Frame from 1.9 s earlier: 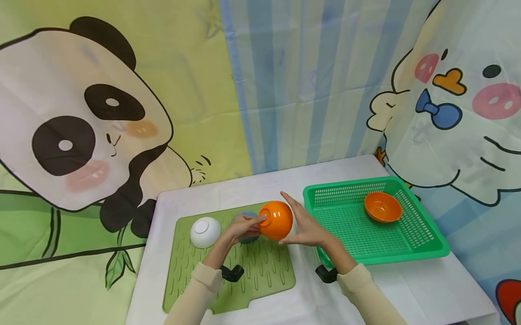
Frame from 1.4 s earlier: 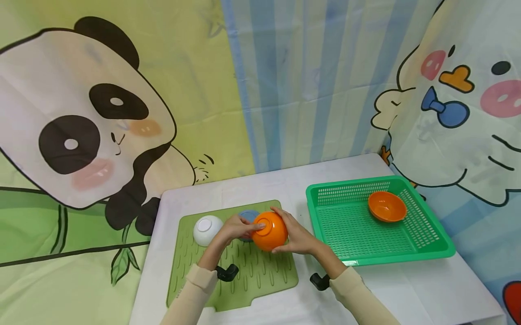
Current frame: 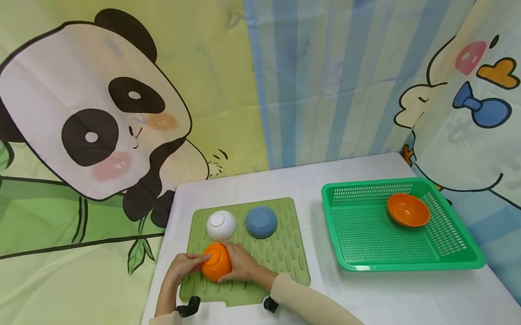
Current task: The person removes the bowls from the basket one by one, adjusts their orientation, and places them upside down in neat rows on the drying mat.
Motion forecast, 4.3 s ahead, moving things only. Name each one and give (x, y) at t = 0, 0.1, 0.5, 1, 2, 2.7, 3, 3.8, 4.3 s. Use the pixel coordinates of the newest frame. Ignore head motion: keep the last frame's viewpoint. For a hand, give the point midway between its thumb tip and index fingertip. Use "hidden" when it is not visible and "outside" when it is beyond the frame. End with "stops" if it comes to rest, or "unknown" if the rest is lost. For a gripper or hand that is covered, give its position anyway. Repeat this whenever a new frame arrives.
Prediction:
right hand: (216, 261) (216, 262) (218, 263) (219, 263) (309, 201) (428, 200) (421, 202) (415, 204) (410, 207)

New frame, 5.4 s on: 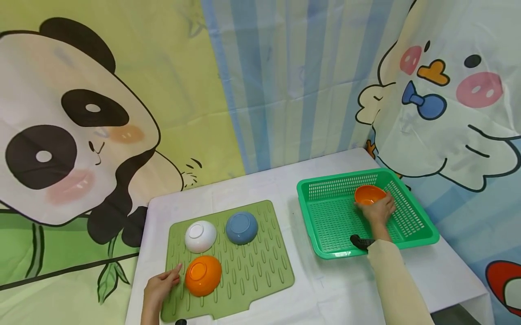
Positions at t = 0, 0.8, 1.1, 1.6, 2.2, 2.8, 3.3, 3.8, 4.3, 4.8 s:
orange bowl: (370, 198) (364, 190) (352, 179) (289, 181) (259, 199) (257, 201) (256, 208) (250, 243) (246, 258) (247, 264)
left hand: (174, 271) (215, 242) (249, 228) (264, 204) (258, 210) (255, 212) (250, 217) (238, 248) (235, 261) (237, 267)
right hand: (374, 197) (366, 189) (354, 178) (299, 181) (272, 198) (269, 201) (269, 204) (250, 242) (245, 257) (246, 264)

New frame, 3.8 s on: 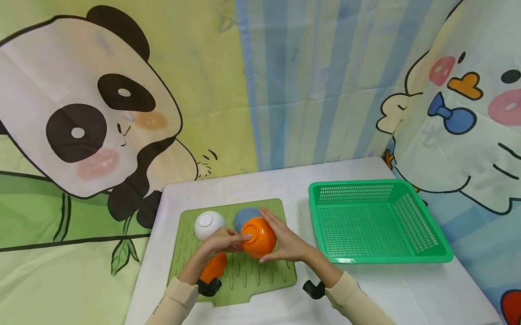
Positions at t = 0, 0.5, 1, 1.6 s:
orange bowl: (258, 237) (252, 251) (252, 258) hidden
left hand: (245, 241) (241, 253) (243, 260) unknown
right hand: (258, 236) (251, 251) (251, 257) unknown

